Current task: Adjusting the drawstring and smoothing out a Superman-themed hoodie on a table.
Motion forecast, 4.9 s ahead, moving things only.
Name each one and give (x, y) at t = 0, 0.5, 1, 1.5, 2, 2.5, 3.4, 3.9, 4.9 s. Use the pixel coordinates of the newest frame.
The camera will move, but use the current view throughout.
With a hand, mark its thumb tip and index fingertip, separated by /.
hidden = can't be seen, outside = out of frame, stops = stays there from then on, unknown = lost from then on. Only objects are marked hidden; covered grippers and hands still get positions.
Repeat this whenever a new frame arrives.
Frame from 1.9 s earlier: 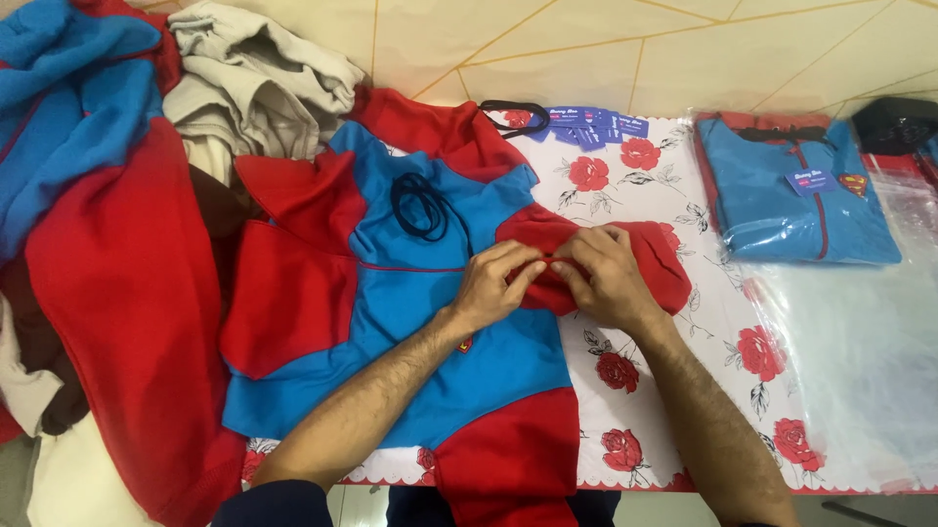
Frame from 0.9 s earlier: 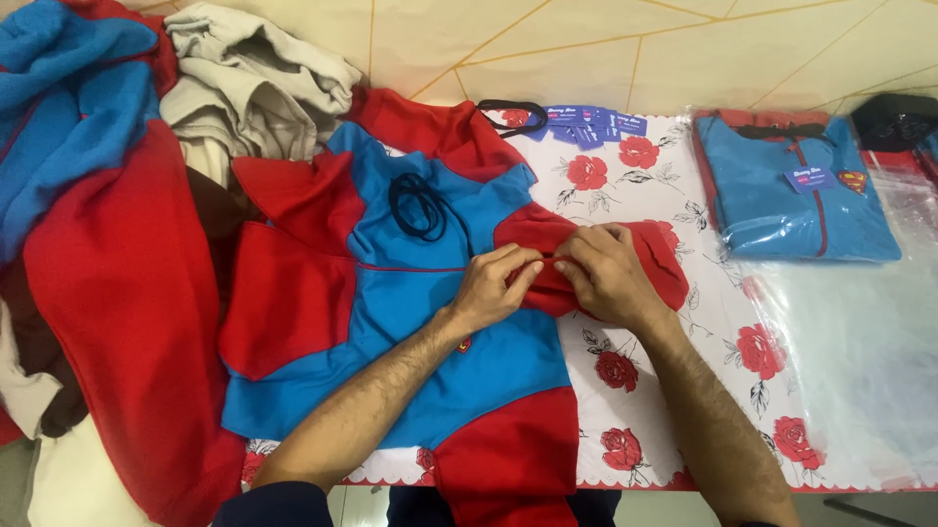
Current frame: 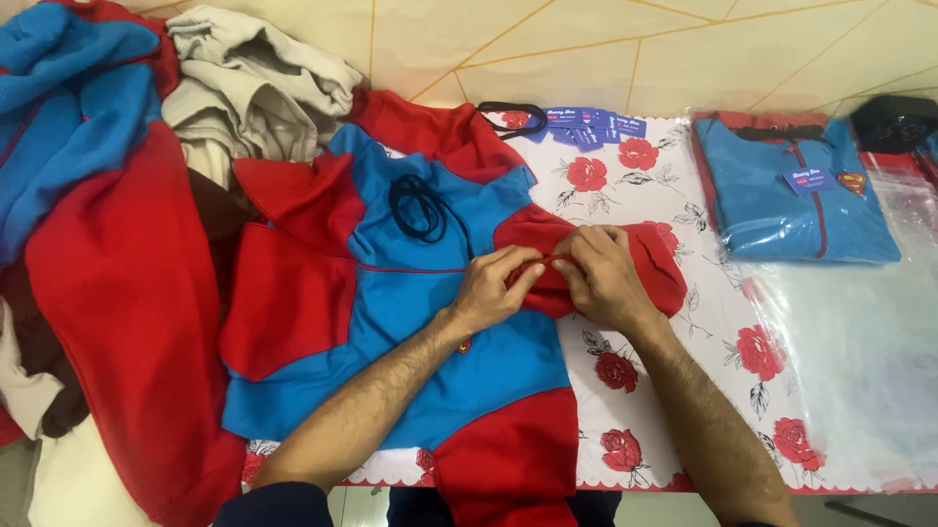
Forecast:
left hand: (543, 261)/(543, 261) (539, 264)/(541, 267) (546, 265)/(546, 255) (538, 261)/(544, 261) (544, 266)/(545, 264) (538, 264)/(544, 264) (538, 264)/(544, 259) (540, 264)/(539, 266) (531, 255)/(504, 270)
right hand: (552, 262)/(556, 257) (541, 267)/(546, 261) (556, 261)/(563, 257) (544, 265)/(546, 261) (551, 264)/(556, 259) (542, 270)/(546, 264) (547, 264)/(551, 259) (569, 249)/(574, 246) (630, 214)/(635, 214)

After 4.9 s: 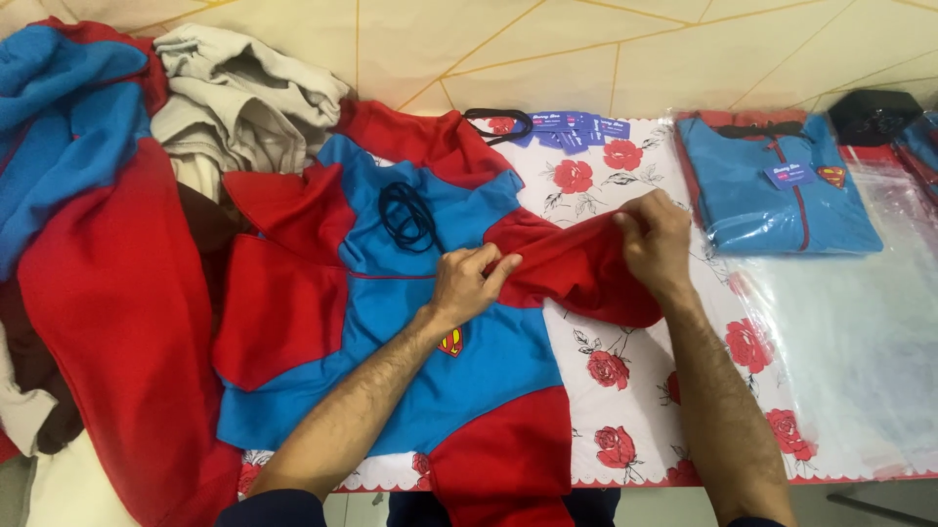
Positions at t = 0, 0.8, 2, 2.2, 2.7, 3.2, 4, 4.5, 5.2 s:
left hand: (520, 257)/(494, 273) (551, 281)/(547, 275) (538, 268)/(543, 267) (537, 269)/(538, 271) (537, 269)/(538, 265) (537, 270)/(538, 273) (539, 270)/(539, 272) (538, 269)/(538, 260) (536, 268)/(536, 273)
right hand: (616, 214)/(621, 214) (548, 278)/(549, 274) (550, 269)/(551, 269) (542, 272)/(544, 269) (546, 271)/(549, 269) (541, 273)/(543, 272) (553, 269)/(554, 265) (554, 267)/(556, 263) (543, 271)/(543, 267)

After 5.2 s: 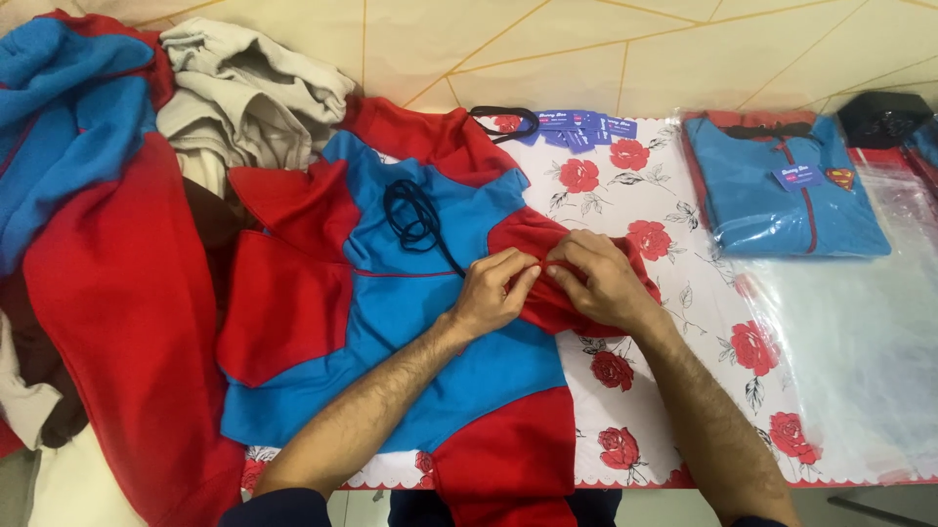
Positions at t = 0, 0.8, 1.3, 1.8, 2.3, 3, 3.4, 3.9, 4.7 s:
right hand: (547, 270)/(547, 266) (553, 266)/(555, 261) (558, 263)/(559, 261) (560, 266)/(563, 261) (558, 261)/(561, 259) (548, 268)/(550, 263) (561, 261)/(563, 258) (556, 268)/(557, 262) (565, 269)/(566, 262)

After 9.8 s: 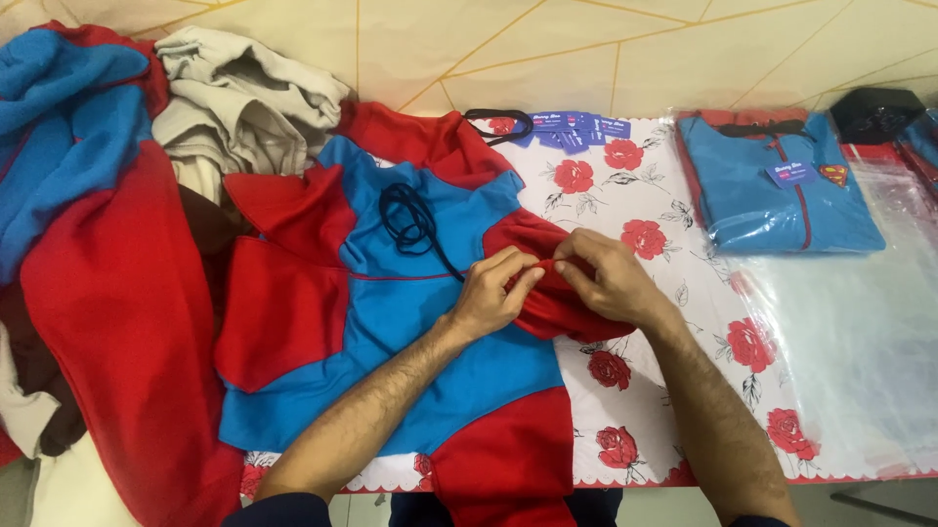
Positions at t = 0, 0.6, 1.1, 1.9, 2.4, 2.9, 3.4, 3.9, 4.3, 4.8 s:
left hand: (540, 268)/(541, 269) (536, 270)/(515, 277) (508, 272)/(486, 287) (456, 319)/(447, 285) (545, 291)/(550, 287) (523, 301)/(525, 300) (522, 306)/(525, 308) (519, 298)/(524, 302) (524, 303)/(527, 309) (519, 299)/(521, 303)
right hand: (558, 268)/(556, 261) (606, 243)/(603, 237) (655, 218)/(652, 212) (631, 227)/(630, 220) (559, 292)/(559, 285) (545, 298)/(544, 297) (528, 309)/(525, 310) (536, 302)/(532, 302) (529, 309)/(524, 308) (537, 304)/(534, 302)

